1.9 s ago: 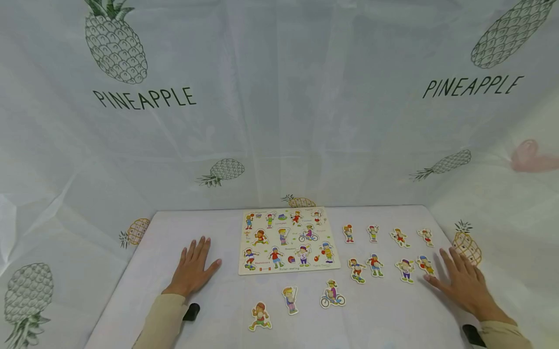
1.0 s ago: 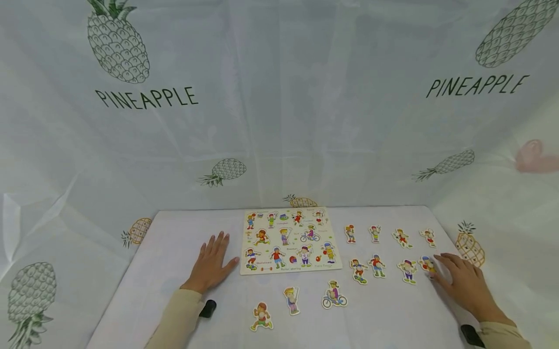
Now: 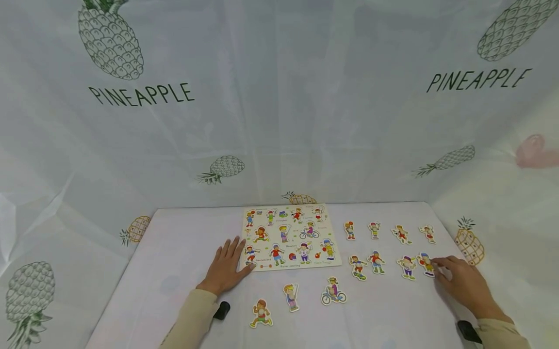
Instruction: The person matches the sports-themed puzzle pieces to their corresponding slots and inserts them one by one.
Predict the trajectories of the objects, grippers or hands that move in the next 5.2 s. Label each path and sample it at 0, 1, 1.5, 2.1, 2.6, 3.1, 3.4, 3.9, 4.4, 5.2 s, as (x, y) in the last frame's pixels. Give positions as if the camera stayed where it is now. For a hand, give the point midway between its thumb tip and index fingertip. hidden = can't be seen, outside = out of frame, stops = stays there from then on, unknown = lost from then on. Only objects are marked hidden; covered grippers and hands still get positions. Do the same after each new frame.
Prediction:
blue-capped ball player puzzle piece: (426, 263) (424, 261) (403, 253) (367, 250) (341, 249) (330, 249) stops
right hand: (442, 272) (434, 265) (410, 257) (371, 251) (345, 249) (332, 251) (329, 251) (331, 250) (373, 253) (413, 270)

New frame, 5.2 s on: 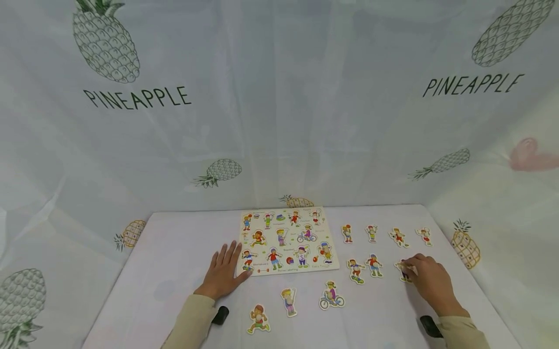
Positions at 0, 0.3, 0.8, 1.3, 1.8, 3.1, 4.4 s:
white-shirted, purple-trousered athlete puzzle piece: (404, 269) (404, 269) (404, 269) (401, 267) (373, 261) (310, 255) (304, 255)
right hand: (411, 273) (408, 273) (408, 275) (407, 270) (377, 260) (310, 258) (301, 259)

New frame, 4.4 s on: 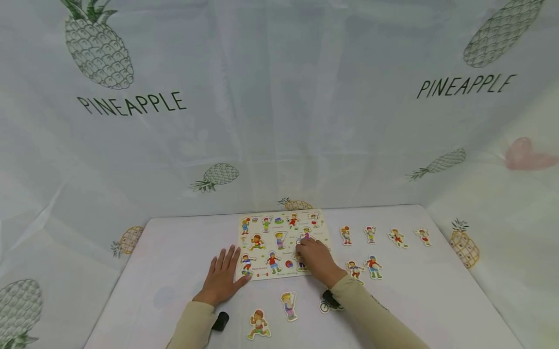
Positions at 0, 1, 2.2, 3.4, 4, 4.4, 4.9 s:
white-shirted, purple-trousered athlete puzzle piece: (302, 258) (298, 269) stops
red-shirted skater puzzle piece: (373, 267) hidden (373, 266) (341, 254) (305, 265) (287, 265) (275, 266)
right hand: (299, 263) (342, 259) (379, 274) (344, 257) (306, 268) (288, 269) (276, 270)

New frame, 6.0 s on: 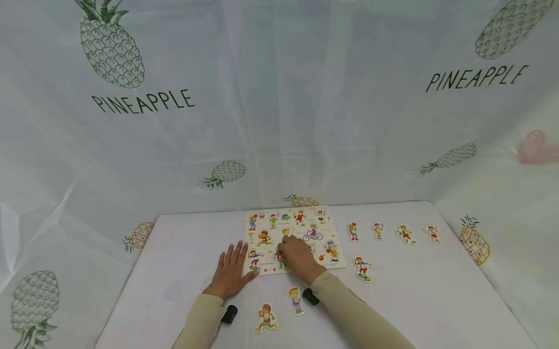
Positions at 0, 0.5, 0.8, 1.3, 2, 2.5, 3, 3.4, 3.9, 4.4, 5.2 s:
skateboarder puzzle piece: (362, 269) (362, 269) (362, 269) (362, 269) (362, 269) (364, 267) (358, 259) (334, 253) (303, 252) (279, 256) (257, 259)
right hand: (280, 261) (284, 261) (307, 257) (358, 257) (367, 271) (366, 271) (360, 260) (335, 255) (302, 253) (277, 256) (256, 260)

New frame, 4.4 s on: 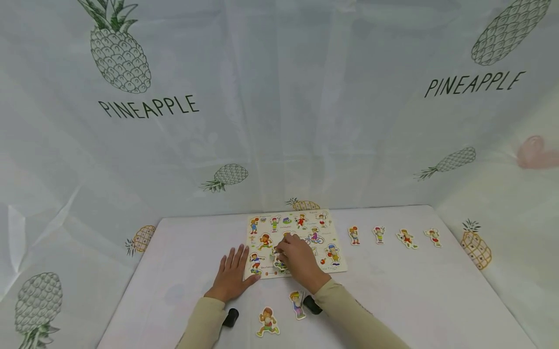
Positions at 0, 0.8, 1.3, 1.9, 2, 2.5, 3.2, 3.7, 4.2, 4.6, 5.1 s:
skateboarder puzzle piece: (280, 259) (258, 262) stops
bicycle rider puzzle piece: (342, 297) (342, 297) (342, 297) (342, 297) (342, 297) (342, 297) (342, 297) (342, 297) (341, 299) (339, 289) (334, 256)
right hand: (278, 259) (257, 263) (254, 265) (255, 264) (258, 263) (294, 264) (340, 286) (344, 303) (342, 306) (342, 294) (337, 262)

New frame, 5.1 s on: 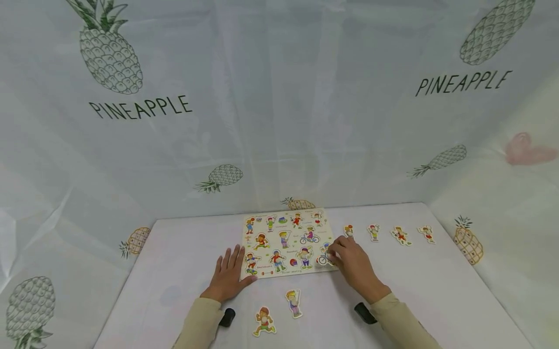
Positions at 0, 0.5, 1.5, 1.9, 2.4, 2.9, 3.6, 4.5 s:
bicycle rider puzzle piece: (328, 255) (317, 234) (310, 233) stops
right hand: (332, 260) (323, 239) (312, 233) (309, 237) (308, 238) (304, 256) (297, 302) (293, 310)

